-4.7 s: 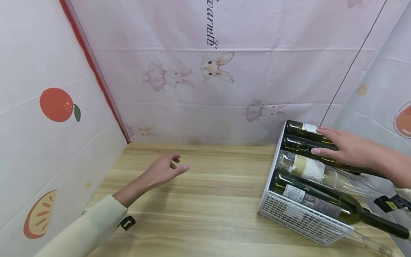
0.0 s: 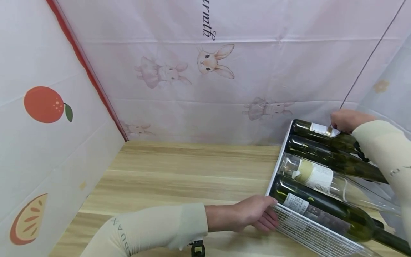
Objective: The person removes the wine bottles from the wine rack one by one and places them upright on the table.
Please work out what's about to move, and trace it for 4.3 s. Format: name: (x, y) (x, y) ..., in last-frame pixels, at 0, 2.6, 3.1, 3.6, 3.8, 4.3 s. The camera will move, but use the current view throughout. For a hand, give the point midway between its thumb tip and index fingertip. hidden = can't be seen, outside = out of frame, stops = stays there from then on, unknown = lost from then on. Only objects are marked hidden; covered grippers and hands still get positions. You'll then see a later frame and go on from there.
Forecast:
white wire wine rack: (320, 191) (288, 179) (285, 179) (284, 177) (282, 176) (276, 173)
green wine bottle with gray label: (329, 211) (266, 188) (261, 186) (258, 184) (255, 182) (249, 177)
left hand: (274, 211) (226, 167) (223, 163) (222, 161) (221, 160) (216, 157)

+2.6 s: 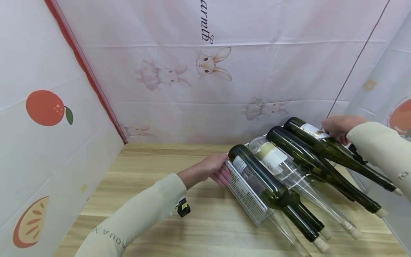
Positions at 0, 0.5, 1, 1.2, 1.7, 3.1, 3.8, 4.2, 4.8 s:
white wire wine rack: (286, 175) (283, 174) (281, 173) (279, 172) (274, 170) (263, 165) (259, 163) (258, 161) (256, 160)
green wine bottle with gray label: (265, 184) (260, 182) (256, 180) (254, 179) (248, 175) (231, 166) (225, 162) (221, 160) (218, 158)
left hand: (226, 166) (223, 162) (222, 159) (221, 159) (216, 156) (207, 144) (204, 141) (201, 139) (199, 137)

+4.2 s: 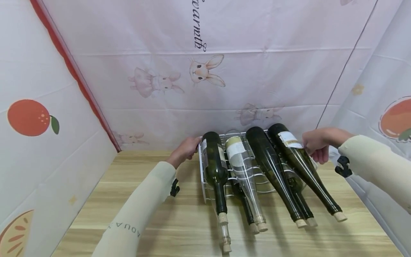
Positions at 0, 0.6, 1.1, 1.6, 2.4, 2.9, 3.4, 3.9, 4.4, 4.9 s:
white wire wine rack: (251, 166) (249, 164) (247, 163) (245, 162) (242, 161) (241, 161) (240, 161) (238, 160) stops
green wine bottle with gray label: (215, 164) (212, 162) (208, 160) (206, 159) (203, 156) (200, 156) (199, 156) (197, 155) stops
left hand: (196, 144) (194, 142) (193, 140) (191, 138) (190, 136) (189, 135) (188, 135) stops
right hand: (308, 156) (304, 157) (302, 157) (298, 158) (294, 158) (294, 159) (292, 159) (290, 157) stops

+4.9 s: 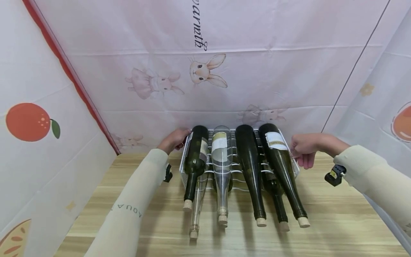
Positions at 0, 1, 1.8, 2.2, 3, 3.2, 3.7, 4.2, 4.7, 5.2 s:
left hand: (186, 134) (187, 134) (186, 138) (186, 143) (184, 150) (184, 151) (182, 156) (181, 161) (178, 166) (176, 172)

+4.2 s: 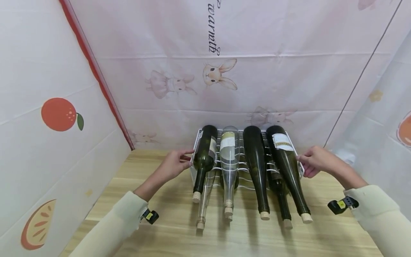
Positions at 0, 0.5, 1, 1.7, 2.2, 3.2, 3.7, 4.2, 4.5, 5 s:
left hand: (191, 157) (188, 161) (186, 166) (196, 175) (201, 176) (201, 177) (201, 178) (201, 179) (201, 179) (198, 177)

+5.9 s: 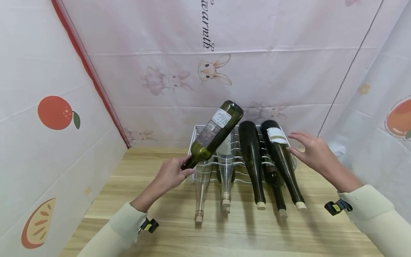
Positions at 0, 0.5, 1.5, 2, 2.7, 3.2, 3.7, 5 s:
green wine bottle with gray label: (213, 135) (218, 133) (223, 136) (230, 138) (237, 140) (242, 141) (245, 141) (255, 137)
left hand: (192, 163) (190, 156) (186, 141) (191, 139) (199, 138) (202, 138) (207, 139) (214, 135)
right hand: (285, 142) (281, 140) (268, 135) (261, 136) (256, 139) (254, 140) (255, 142) (268, 138)

